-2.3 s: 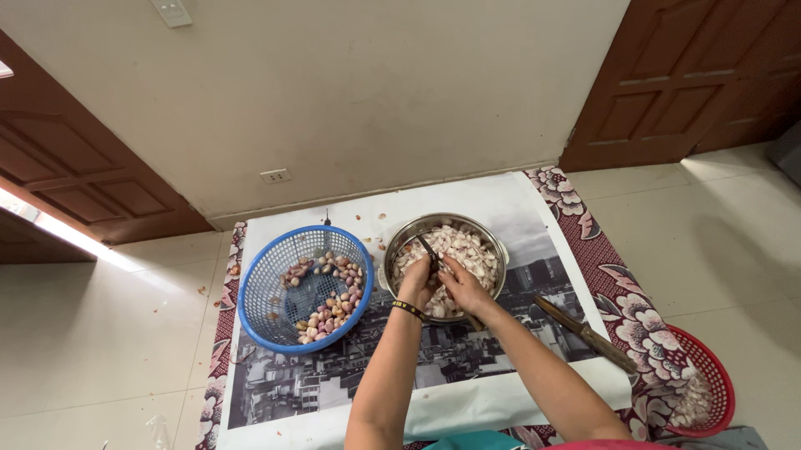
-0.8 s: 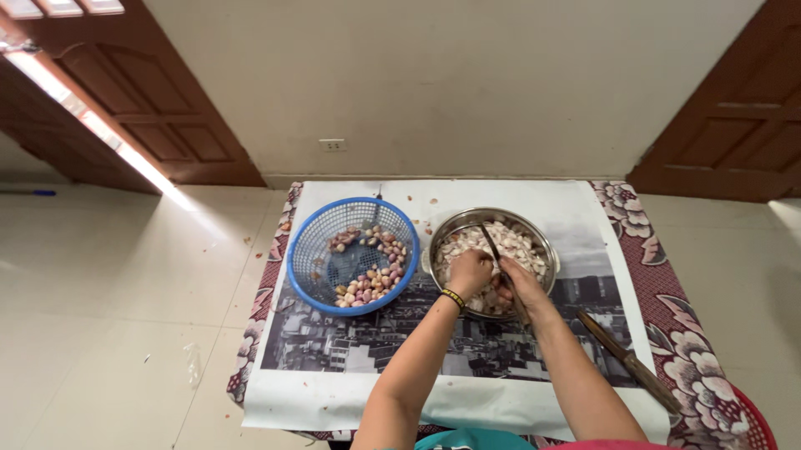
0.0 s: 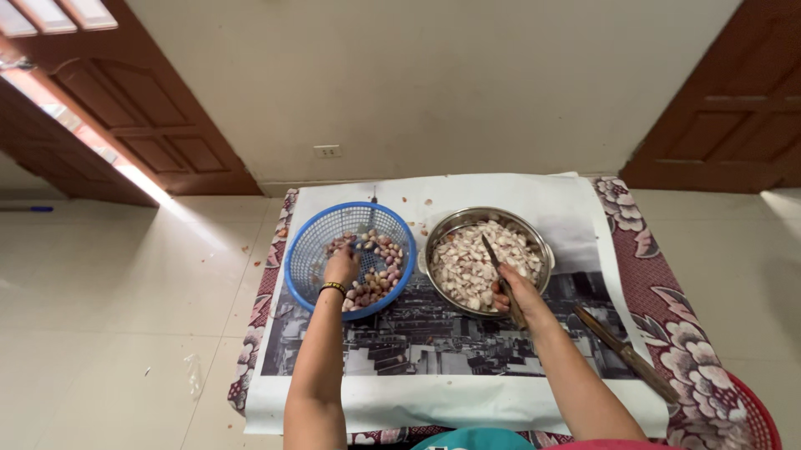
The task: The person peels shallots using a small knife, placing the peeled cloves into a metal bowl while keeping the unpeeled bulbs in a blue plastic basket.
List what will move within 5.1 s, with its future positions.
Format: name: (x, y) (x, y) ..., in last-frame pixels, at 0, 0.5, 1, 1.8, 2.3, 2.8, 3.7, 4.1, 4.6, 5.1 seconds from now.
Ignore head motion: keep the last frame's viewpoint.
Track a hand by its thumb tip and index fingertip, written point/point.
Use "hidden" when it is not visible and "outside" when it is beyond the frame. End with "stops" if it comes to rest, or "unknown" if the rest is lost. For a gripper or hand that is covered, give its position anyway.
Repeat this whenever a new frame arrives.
small dark-bladed knife: (503, 281) (491, 278) (488, 274) (489, 273) (488, 274) (493, 266) (484, 273) (485, 272) (486, 271) (492, 268)
small shallot: (349, 250) (472, 250) (474, 261) (476, 263) (475, 262) (483, 257) (475, 263) stops
left hand: (360, 251)/(353, 251) (470, 247)/(473, 241) (474, 254)/(476, 251) (474, 253)/(475, 251) (475, 249)/(476, 249) (477, 252)/(480, 253) (471, 251)/(474, 253) (469, 253)/(474, 255) (470, 252)/(476, 257) (475, 255)/(478, 260)
right hand: (502, 268)/(497, 269) (490, 269)/(485, 255) (478, 273)/(489, 251) (484, 277)/(490, 262) (481, 274)/(487, 256) (487, 264)/(494, 250) (481, 274)/(487, 257) (481, 277)/(488, 256) (481, 274)/(485, 251) (486, 269)/(486, 251)

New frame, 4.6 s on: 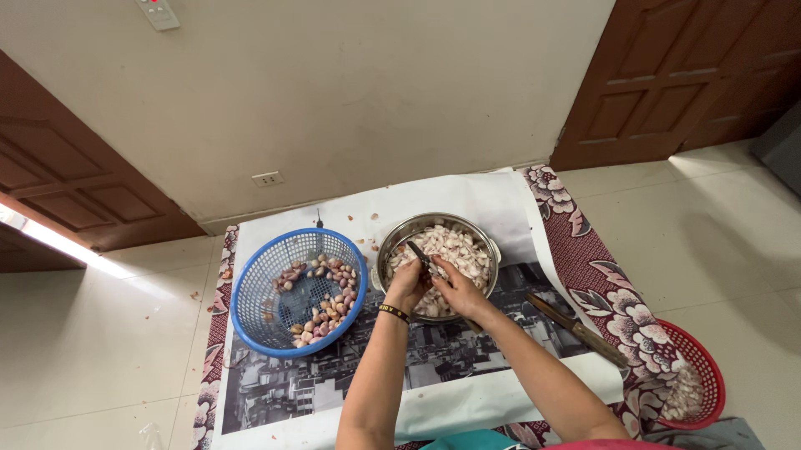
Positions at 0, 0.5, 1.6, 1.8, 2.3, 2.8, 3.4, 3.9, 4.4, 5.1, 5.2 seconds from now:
small dark-bladed knife: (437, 274) (443, 270) (449, 278) (449, 272) (455, 277) (460, 274) (456, 274) (444, 276) (450, 280) (459, 287) (457, 289)
left hand: (421, 257)/(427, 260) (427, 258)/(430, 263) (424, 258)/(431, 264) (426, 262)/(434, 266) (433, 261)/(437, 264) (437, 260)/(441, 265) (437, 257)/(445, 262) (434, 258)/(442, 263) (434, 278)/(440, 267) (317, 272)/(314, 271) (322, 276)/(316, 273)
right hand: (432, 278)/(433, 254) (437, 272)/(435, 253) (444, 277)/(438, 257) (445, 272)/(438, 255) (451, 265)/(439, 269) (460, 261)/(443, 265) (456, 262)/(440, 265) (445, 264)/(439, 263) (450, 266)/(441, 272) (459, 275)/(454, 283) (457, 275)/(451, 286)

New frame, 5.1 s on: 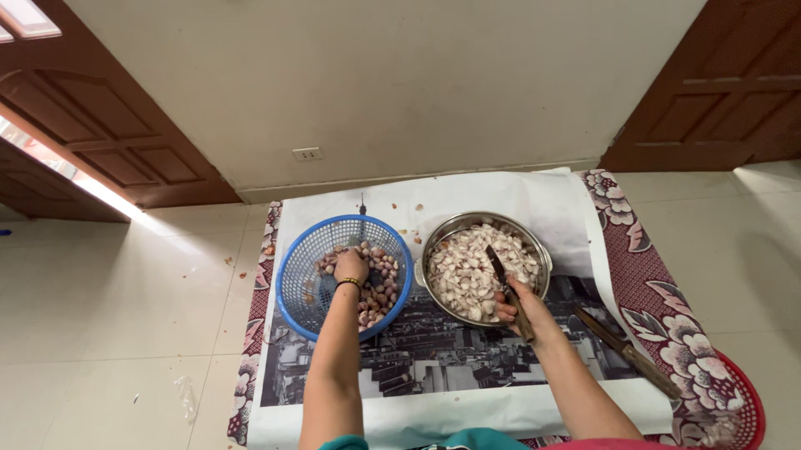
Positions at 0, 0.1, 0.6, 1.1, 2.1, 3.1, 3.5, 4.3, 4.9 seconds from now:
small dark-bladed knife: (508, 290) (506, 292) (477, 280) (486, 278) (483, 279) (486, 273) (485, 276) (482, 271) (508, 297)
small shallot: hidden (356, 251) (457, 256) (475, 266) (472, 267) (479, 265) (476, 267) (475, 265) hidden
left hand: (360, 255)/(357, 254) (365, 260)/(359, 256) (457, 254)/(459, 249) (472, 263)/(476, 262) (469, 259)/(471, 258) (473, 263)/(476, 261) (470, 261)/(471, 257) (471, 261)/(474, 258) (431, 240)/(429, 235)
right hand: (510, 278)/(503, 285) (508, 278)/(500, 288) (473, 286)/(474, 263) (485, 274)/(489, 258) (478, 279)/(485, 259) (480, 274)/(487, 264) (477, 277)/(483, 262) (477, 275)/(484, 263) (496, 273)/(489, 269)

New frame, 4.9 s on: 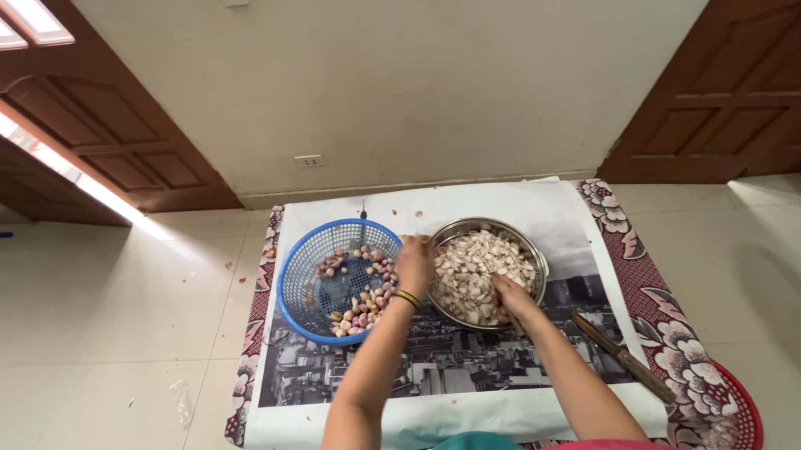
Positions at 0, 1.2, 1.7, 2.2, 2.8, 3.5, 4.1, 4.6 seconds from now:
small dark-bladed knife: (504, 301) (483, 280) (484, 281) (490, 274) (489, 275) (482, 280) (486, 281) (505, 289)
left hand: (429, 244)/(428, 240) (468, 254)/(471, 256) (469, 261)/(471, 260) (473, 264)/(478, 264) (475, 267)/(478, 268) (469, 262)/(473, 260) (473, 263)/(477, 263) (408, 243)/(408, 241)
right hand: (493, 277)/(486, 274) (475, 280)/(482, 254) (480, 283)/(486, 266) (483, 271)/(490, 260) (482, 270)/(491, 263) (475, 279)/(481, 259) (483, 274)/(481, 262) (502, 274)/(496, 276)

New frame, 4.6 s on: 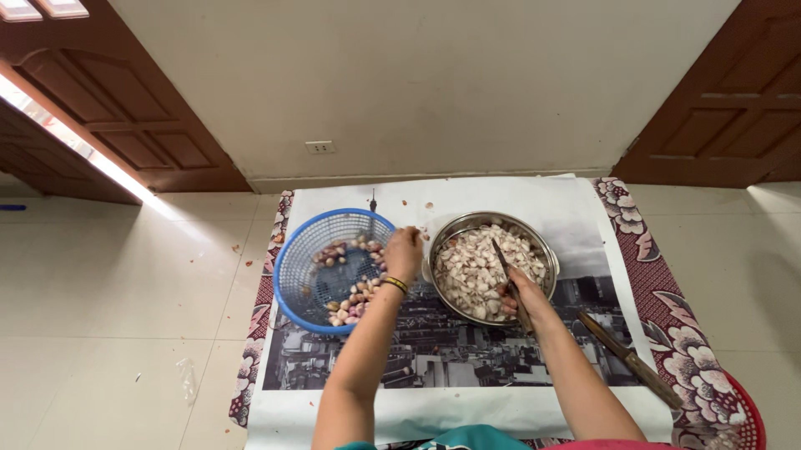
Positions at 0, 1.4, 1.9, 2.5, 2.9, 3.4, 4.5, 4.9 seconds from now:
small dark-bladed knife: (512, 285) (508, 286) (488, 287) (493, 278) (489, 279) (491, 278) (498, 271) (496, 270)
small shallot: hidden (391, 247) (463, 251) (485, 260) (476, 265) (480, 267) (491, 264) (489, 264)
left hand: (417, 235)/(416, 232) (395, 247)/(402, 247) (461, 244)/(470, 252) (479, 262)/(484, 257) (474, 260)/(478, 255) (477, 262)/(478, 260) (483, 264)/(486, 264) (482, 262)/(485, 262)
right hand: (510, 270)/(503, 271) (506, 272)/(498, 273) (486, 278)/(481, 257) (492, 278)/(495, 256) (483, 284)/(489, 259) (488, 284)/(492, 265) (494, 268)/(502, 255) (493, 272)/(497, 261)

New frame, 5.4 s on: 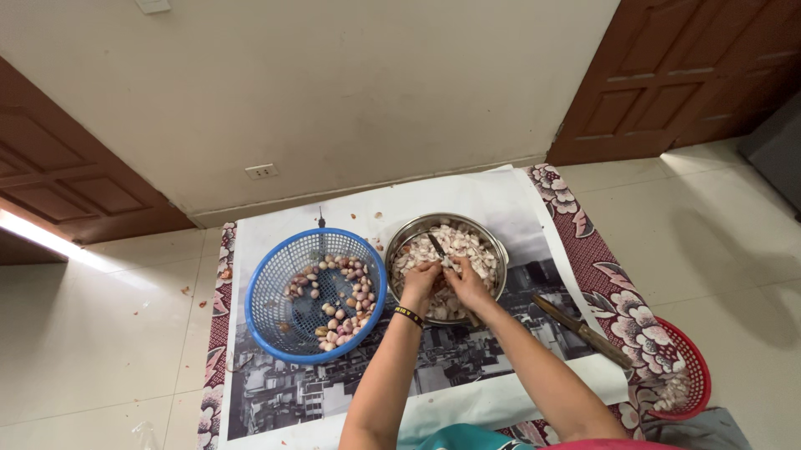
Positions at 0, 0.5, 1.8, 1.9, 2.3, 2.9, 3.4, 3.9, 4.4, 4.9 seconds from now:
small dark-bladed knife: (451, 271) (448, 272) (445, 276) (448, 275) (463, 285) (463, 286) (451, 293) (444, 274) (447, 274) (451, 268)
small shallot: hidden hidden hidden hidden hidden (305, 275) (409, 250) (430, 260) (437, 261) (443, 260)
left hand: (438, 265)/(441, 262) (437, 263)/(441, 263) (433, 264)/(437, 263) (437, 266)/(441, 267) (431, 271)/(430, 259) (315, 278)/(308, 280) (408, 251)/(411, 245) (428, 253)/(430, 252) (431, 256)/(434, 256) (436, 259)/(438, 258)

